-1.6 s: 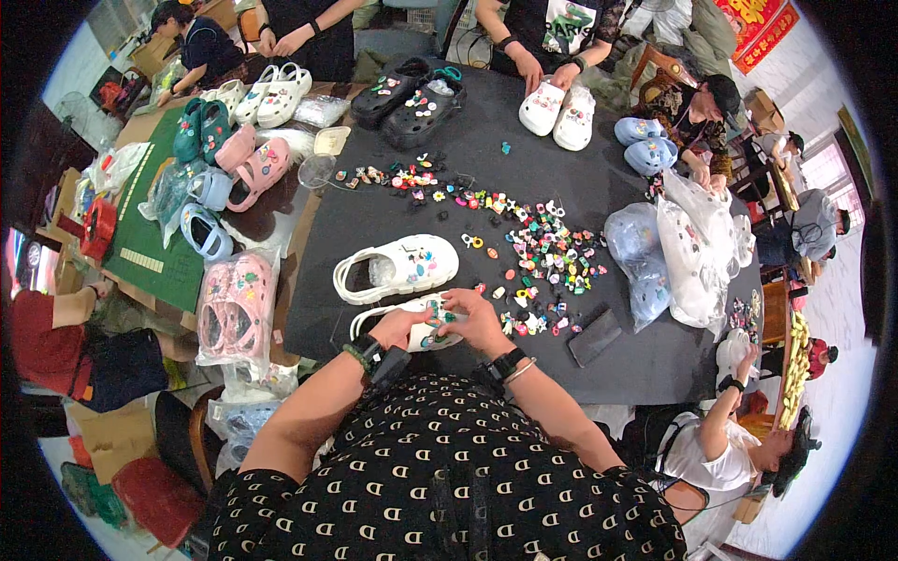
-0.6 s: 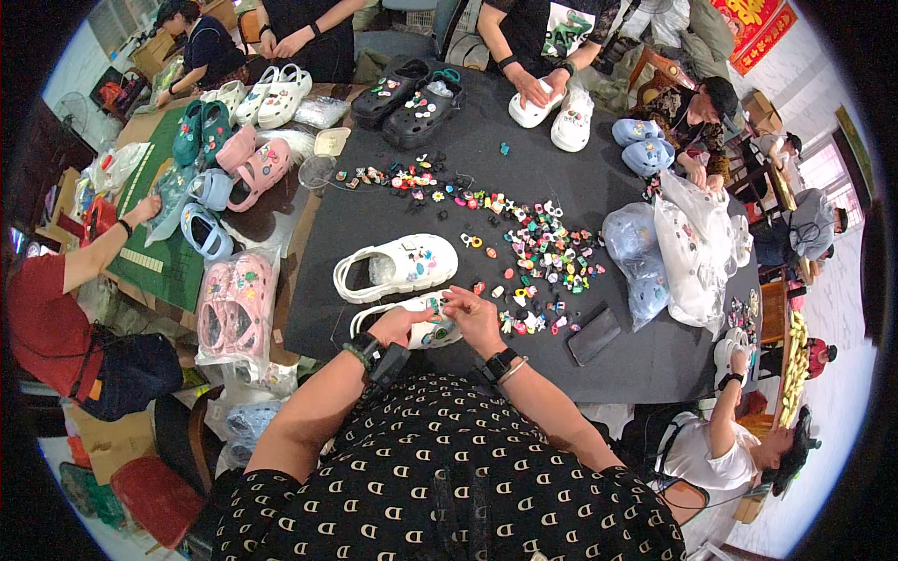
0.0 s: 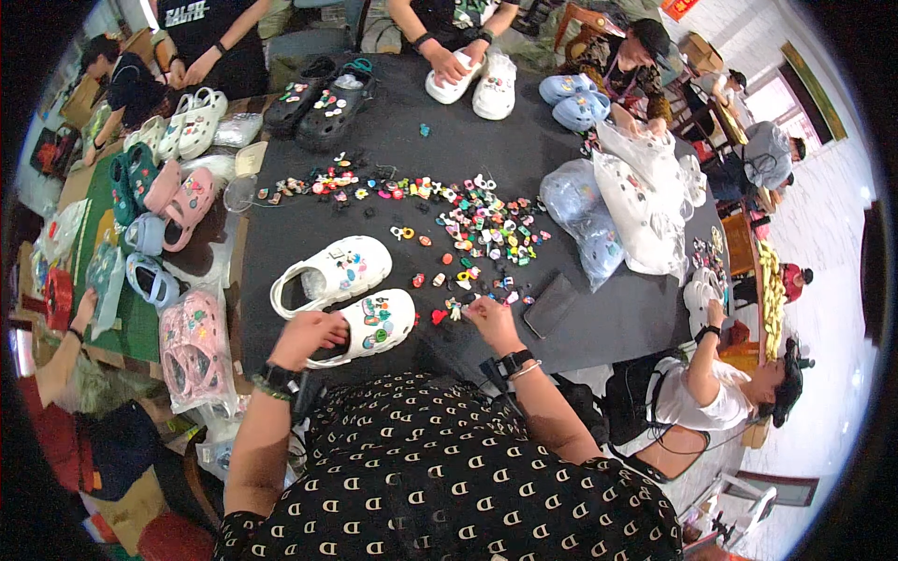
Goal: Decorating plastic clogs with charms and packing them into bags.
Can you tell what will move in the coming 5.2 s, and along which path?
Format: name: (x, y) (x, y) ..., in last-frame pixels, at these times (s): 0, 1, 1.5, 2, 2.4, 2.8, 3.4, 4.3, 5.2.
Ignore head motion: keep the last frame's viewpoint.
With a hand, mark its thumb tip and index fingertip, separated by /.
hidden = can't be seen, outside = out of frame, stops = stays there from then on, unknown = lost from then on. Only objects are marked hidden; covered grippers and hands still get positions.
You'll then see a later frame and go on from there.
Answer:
small shoe charm: hidden (507, 303) (464, 271) (371, 262) (369, 266) (371, 271) stops
left hand: (338, 313)/(342, 327) (329, 264)/(326, 277) (340, 268)/(337, 275) (343, 276)/(341, 277) (346, 278)/(343, 276) (348, 279)/(345, 275) (349, 281)/(344, 281) stops
right hand: (467, 315)/(473, 309) (512, 298)/(513, 292) (465, 277)/(465, 268) (375, 265)/(375, 260) (374, 271)/(373, 265) (374, 270)/(362, 232) (376, 272)/(375, 255) (372, 276)/(368, 241) (371, 277)/(370, 237)

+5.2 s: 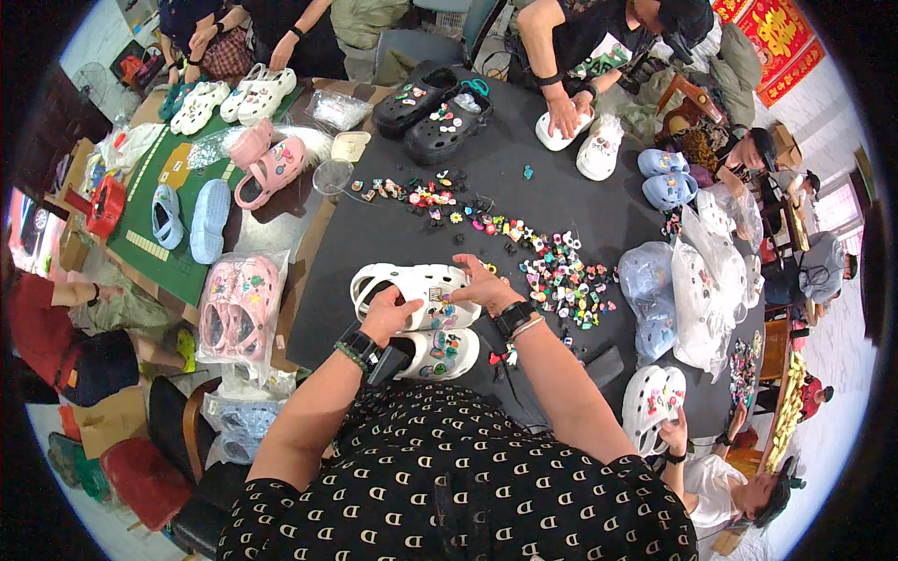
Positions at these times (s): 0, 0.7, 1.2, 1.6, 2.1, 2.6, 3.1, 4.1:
white clog with green charms: (431, 355) (431, 355) (422, 351) (427, 346) (377, 320) (219, 239) (183, 194) (182, 211)
white clog with blue and pink charms: (418, 296) (415, 293) (412, 290) (420, 292) (338, 273) (187, 234) (163, 196) (170, 208)
left hand: (421, 303)/(419, 293) (420, 294)/(413, 293) (394, 341)/(390, 300) (404, 326)/(401, 295) (352, 306)/(345, 299) (218, 253)/(212, 261) (180, 213)/(175, 221) (227, 344)/(247, 359)
right hand: (447, 302)/(454, 262) (453, 293)/(467, 259) (498, 339)/(515, 307) (499, 336)/(517, 305) (500, 338)/(519, 305) (506, 347)/(525, 314) (513, 354)/(530, 319) (512, 344)/(526, 310)

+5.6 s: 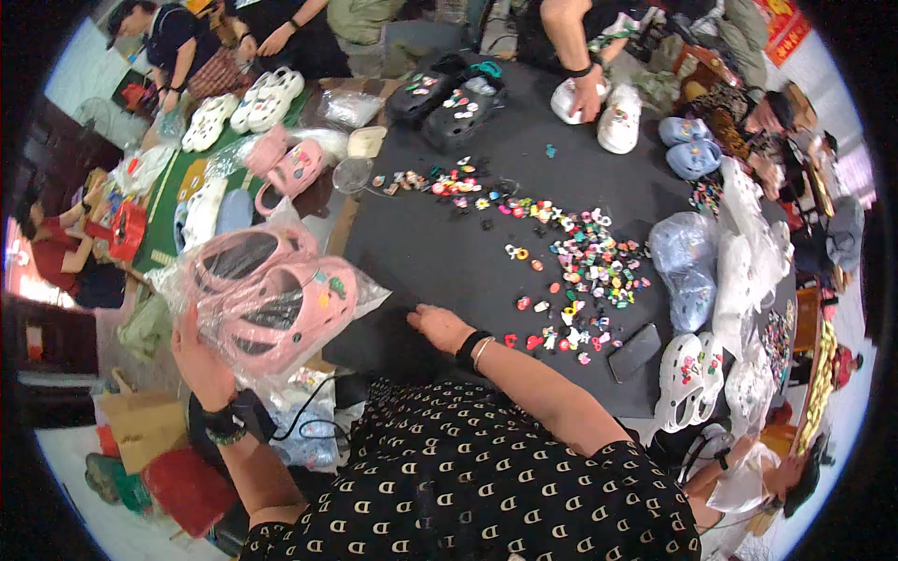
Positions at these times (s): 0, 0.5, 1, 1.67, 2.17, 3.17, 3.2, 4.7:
pink clog with yellow and magenta charms: (248, 257) (314, 203) (316, 206) (410, 244) (406, 248) (409, 241) stops
pink clog with green charms: (285, 311) (351, 273) (350, 275) (430, 294) (430, 297) (461, 264) stops
clear plastic bag: (267, 290) (332, 251) (331, 250) (415, 273) (411, 279) (431, 260) (430, 259) (411, 264)
left hand: (203, 331)/(194, 296) (238, 246)/(247, 232) (251, 254)/(254, 250) (361, 290)/(363, 295) (354, 310)/(353, 316) (352, 290)/(353, 288) (355, 294)/(357, 293) (352, 302)/(357, 313)
right hand: (421, 325)/(418, 321) (458, 328)/(455, 313) (438, 328)/(436, 322) (538, 325)/(543, 315) (494, 298)/(489, 311) (511, 250)/(502, 255) (510, 249)/(503, 253) (406, 332)/(418, 332)

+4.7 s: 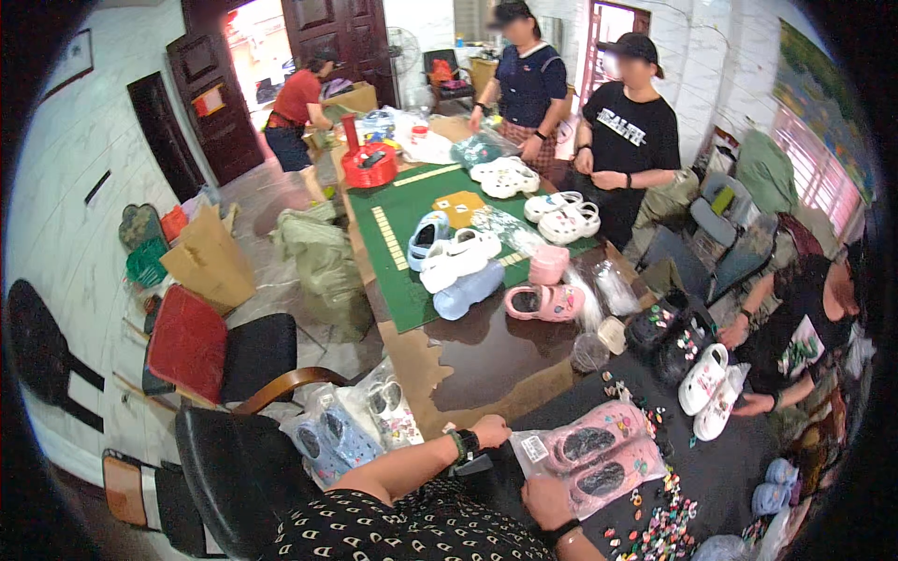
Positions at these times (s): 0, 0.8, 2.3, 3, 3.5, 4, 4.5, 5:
pink clog with yellow and magenta charms: (595, 435) (595, 435) (595, 435) (595, 435) (596, 434) (592, 437) (598, 483) (608, 485)
pink clog with green charms: (613, 474) (613, 474) (613, 474) (613, 474) (610, 470) (598, 484) (571, 530) (578, 533)
clear plastic bag: (592, 456) (589, 461) (591, 464) (600, 457) (603, 459) (592, 467) (576, 496) (610, 511)
left hand: (509, 431)/(501, 439) (511, 423)/(503, 435) (543, 494)/(537, 498) (533, 495)/(514, 498) (584, 482)/(591, 448) (575, 486)/(588, 466) (544, 507)/(561, 501) (553, 506)/(565, 501)
right hand: (528, 487)/(534, 493) (560, 544)/(567, 548) (545, 512)/(560, 503) (572, 509)/(580, 508) (552, 520)/(558, 517) (644, 513)/(650, 509) (657, 505)/(645, 501) (684, 521)/(676, 525)

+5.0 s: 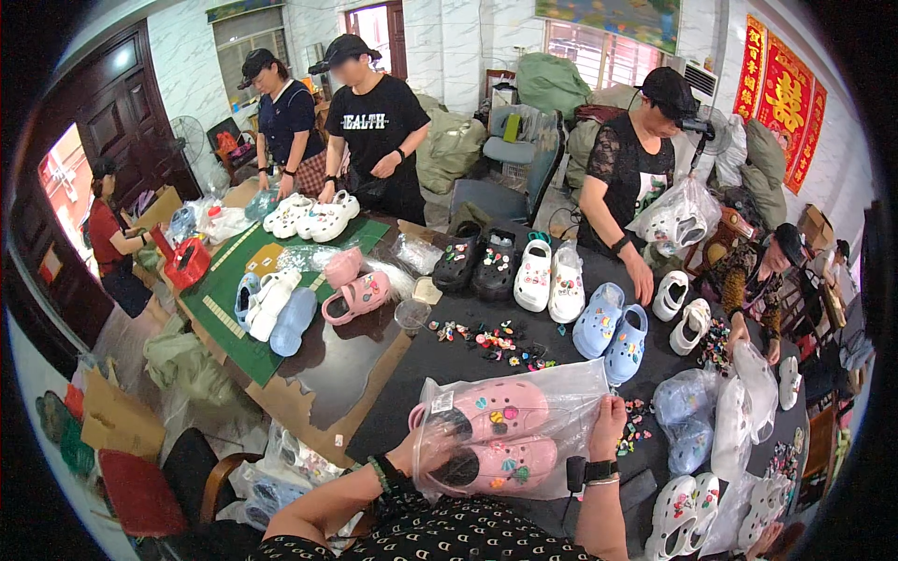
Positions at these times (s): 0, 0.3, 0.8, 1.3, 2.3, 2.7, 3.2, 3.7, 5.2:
pink clog with yellow and magenta charms: (481, 411) (473, 408) (484, 409) (489, 408) (485, 392) (474, 367) (467, 376) (478, 402) (418, 428)
pink clog with green charms: (490, 464) (483, 462) (494, 463) (498, 464) (508, 443) (504, 414) (497, 423) (489, 455) hidden
clear plastic bag: (511, 431) (497, 433) (527, 437) (530, 435) (521, 424) (526, 392) (542, 367) (559, 396) (492, 430)
left hand: (450, 454)/(458, 445) (447, 451)/(454, 440) (460, 448)/(469, 439) (457, 447)/(467, 437) (459, 437)/(465, 422) (461, 418)/(464, 405) (453, 423)/(458, 409) (452, 444)/(456, 436) (472, 420)/(472, 395)
right hand: (604, 397)/(599, 404) (569, 434)/(575, 419) (611, 423)/(612, 410) (601, 430)/(603, 423) (586, 426)/(591, 408) (553, 449)/(549, 419) (558, 433)/(554, 422) (605, 409)/(612, 397) (492, 490)/(478, 467)

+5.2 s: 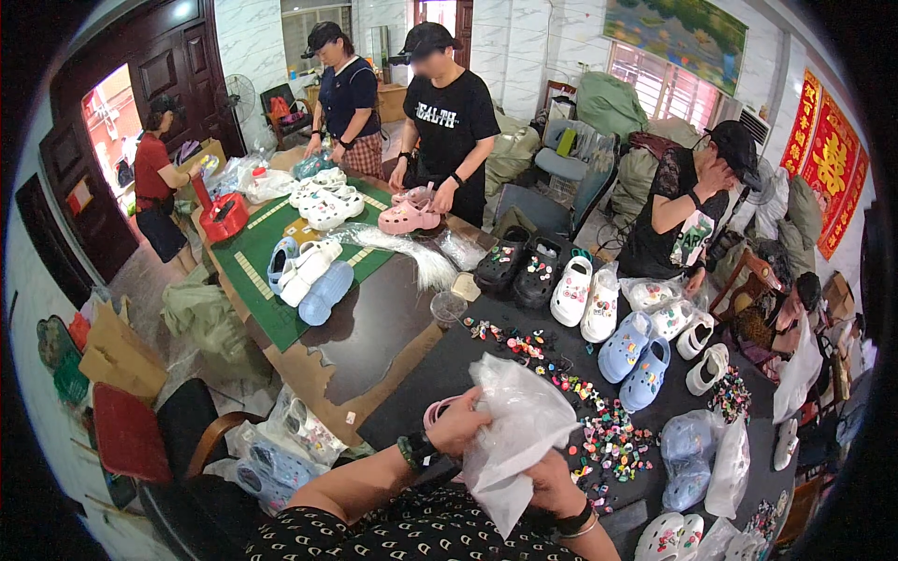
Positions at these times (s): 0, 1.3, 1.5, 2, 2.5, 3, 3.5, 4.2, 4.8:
pink clog with yellow and magenta charms: (446, 415) (446, 415) (446, 415) (446, 415) (446, 415) (446, 415) (478, 404) (476, 414) (488, 403)
clear plastic bag: (515, 432) (545, 418) (516, 410) (541, 410) (531, 433) (452, 396) (482, 406) (489, 405) (481, 402)
left hand: (496, 419)/(499, 394) (530, 448)/(524, 406) (518, 427)/(506, 391) (511, 438)/(522, 412) (501, 436)/(513, 411) (448, 412)/(446, 395) (484, 441)/(478, 423) (485, 416)/(482, 410) (480, 417)/(474, 413)
right hand: (504, 490)/(497, 465) (577, 428)/(582, 419) (513, 454)/(517, 445) (525, 432)/(563, 391) (543, 432)/(536, 423) (517, 436)/(524, 406) (547, 450)/(550, 440) (551, 454)/(555, 445) (541, 464)/(549, 453)

